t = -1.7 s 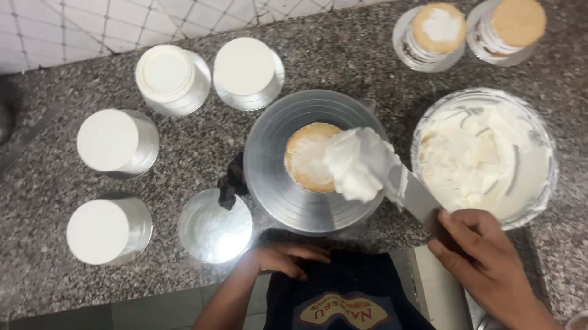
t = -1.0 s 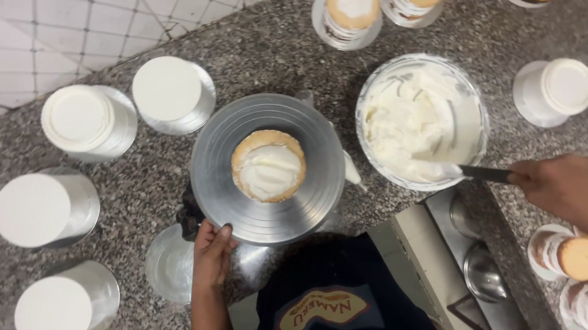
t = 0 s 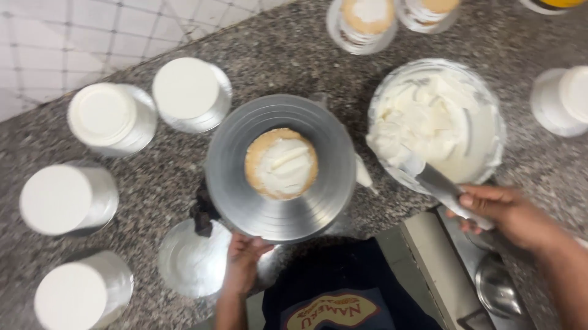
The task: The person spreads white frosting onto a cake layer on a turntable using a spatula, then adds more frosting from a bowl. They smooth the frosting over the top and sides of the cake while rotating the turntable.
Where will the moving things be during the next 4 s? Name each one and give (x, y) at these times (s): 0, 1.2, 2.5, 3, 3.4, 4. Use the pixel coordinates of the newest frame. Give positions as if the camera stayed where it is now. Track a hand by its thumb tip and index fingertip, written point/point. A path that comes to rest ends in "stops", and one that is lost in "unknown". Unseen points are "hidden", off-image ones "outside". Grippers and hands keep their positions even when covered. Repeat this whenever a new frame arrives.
metal spatula with black handle: (448, 192) (375, 179) (354, 200) (368, 182) (350, 192) (352, 191)
small round layer cake: (281, 163) (298, 162) (295, 162) stops
left hand: (253, 236)/(250, 223) (277, 243)/(283, 234) (281, 242)/(289, 240) (269, 239)/(280, 234) (278, 240)/(289, 239) (281, 242)/(290, 241)
right hand: (465, 201)/(448, 196) (403, 215)/(393, 184) (379, 236)/(365, 205) (385, 221)/(381, 188) (376, 230)/(364, 197) (379, 229)/(364, 194)

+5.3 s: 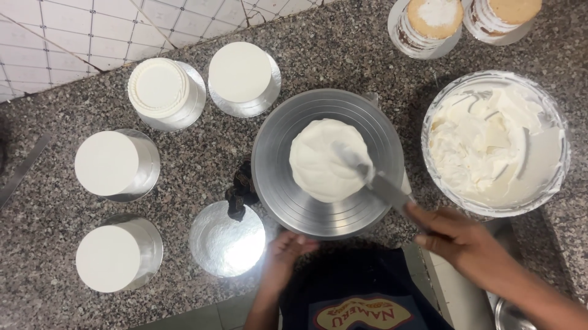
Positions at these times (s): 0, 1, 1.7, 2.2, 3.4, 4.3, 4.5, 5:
metal spatula with black handle: (395, 198) (410, 191) (395, 200) (401, 196) (404, 194) (396, 200) (401, 197) (391, 203)
left hand: (297, 235)/(306, 232) (306, 243)/(313, 240) (301, 236)/(310, 237) (295, 236)/(304, 233) (308, 246)/(314, 240) (284, 232)/(293, 231) (306, 245)/(312, 237) (312, 252)/(317, 250)
right hand: (419, 241)/(410, 208) (437, 231)/(426, 202) (420, 246)/(410, 212) (419, 244)/(412, 207) (429, 235)/(417, 204) (420, 245)/(412, 207) (419, 238)/(410, 203) (412, 247)/(403, 209)

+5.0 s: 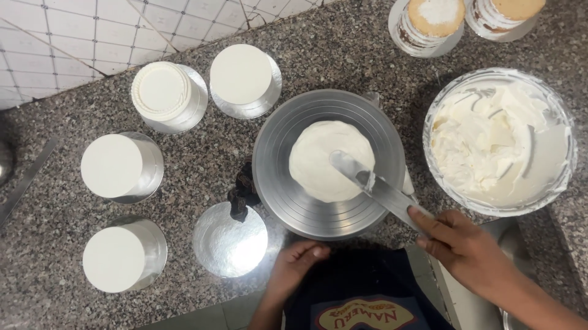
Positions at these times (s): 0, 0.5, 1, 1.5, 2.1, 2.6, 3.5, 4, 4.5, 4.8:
metal spatula with black handle: (395, 202) (390, 205) (390, 206) (390, 206) (391, 207) (389, 207) (476, 196) (491, 189) (444, 218) (502, 271)
round metal turntable: (329, 163) (330, 162) (331, 164) (332, 163) (333, 162) (335, 162) (322, 162) (348, 165) (372, 169) (338, 137)
small round layer cake: (332, 160) (330, 159) (332, 161) (333, 161) (333, 161) (334, 160) (312, 147) stops
left hand: (317, 251)/(321, 249) (281, 227)/(290, 230) (324, 251)/(327, 242) (311, 245)/(314, 247) (290, 234)/(294, 245) (289, 231)/(301, 224) (316, 247)/(318, 239) unknown
right hand: (416, 246)/(407, 207) (413, 252)/(402, 210) (416, 254)/(401, 211) (411, 248)/(401, 209) (413, 248)/(401, 211) (409, 248)/(398, 211) (486, 225)/(470, 199) (456, 217)/(486, 198) (453, 230)/(442, 216) (515, 305)/(510, 279)

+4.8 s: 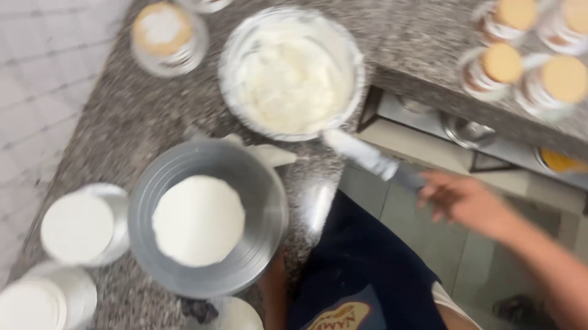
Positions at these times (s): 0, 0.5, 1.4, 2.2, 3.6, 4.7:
metal spatula with black handle: (404, 176) (355, 96) (362, 111) (212, 296) (205, 310) (207, 304)
round metal turntable: (208, 217) (198, 251) (186, 264) (202, 287) (214, 287) (211, 279)
small round layer cake: (198, 221) (198, 221) (198, 221) (213, 219) (220, 219) (218, 216)
left hand: (283, 254)/(277, 248) (273, 275)/(264, 271) (259, 269)/(243, 268) (272, 275)/(275, 259) (257, 284)/(254, 272) (271, 276)/(268, 264)
right hand: (430, 193)/(414, 175) (375, 93)/(364, 90) (363, 113)/(360, 110) (240, 275)/(220, 288) (236, 300)/(220, 300) (230, 291)/(219, 294)

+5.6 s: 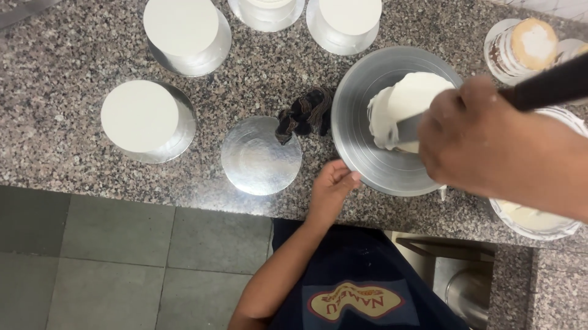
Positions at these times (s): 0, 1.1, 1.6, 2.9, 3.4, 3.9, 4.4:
metal spatula with black handle: (436, 121) (584, 227) (554, 216) (546, 195) (465, 126) (462, 100) (455, 116)
round metal turntable: (404, 121) (399, 115) (390, 123) (392, 123) (406, 122) (414, 124) (411, 122)
small round layer cake: (412, 113) (402, 111) (395, 117) (395, 117) (415, 112) (420, 115) (420, 115)
left hand: (359, 176)/(357, 166) (346, 173)/(342, 165) (340, 176)/(335, 168) (338, 173)/(334, 165) (354, 172)/(355, 164) (360, 168)/(361, 161) (365, 176)/(365, 173)
right hand: (480, 140)/(474, 124) outside (556, 219)/(551, 215) (561, 203)/(544, 200) (499, 148)/(488, 128) (501, 141)/(487, 129) (494, 147)/(492, 135)

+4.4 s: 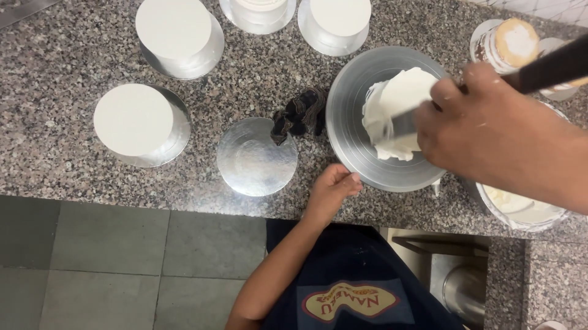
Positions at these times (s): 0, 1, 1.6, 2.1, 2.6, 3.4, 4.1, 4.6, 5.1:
metal spatula with black handle: (436, 112) (434, 113) (432, 107) (440, 100) (487, 149) (535, 198) (523, 228) (471, 107) (441, 117)
round metal turntable: (397, 119) (394, 119) (396, 120) (397, 119) (396, 121) (374, 116) (374, 116) (390, 118) (402, 118)
small round layer cake: (406, 113) (403, 113) (403, 110) (405, 109) (409, 113) (394, 108) (394, 108) (403, 108) (412, 109)
left hand: (355, 173)/(356, 171) (353, 172)/(351, 163) (356, 174)/(354, 166) (349, 169)/(347, 160) (375, 203)/(374, 197) (448, 202)/(444, 162) (414, 216)/(416, 199) (346, 177)/(351, 173) (355, 168)/(358, 159)
right hand: (474, 140)/(471, 129) (478, 135)/(463, 127) (470, 127)/(464, 118) (476, 135)/(471, 131) unknown

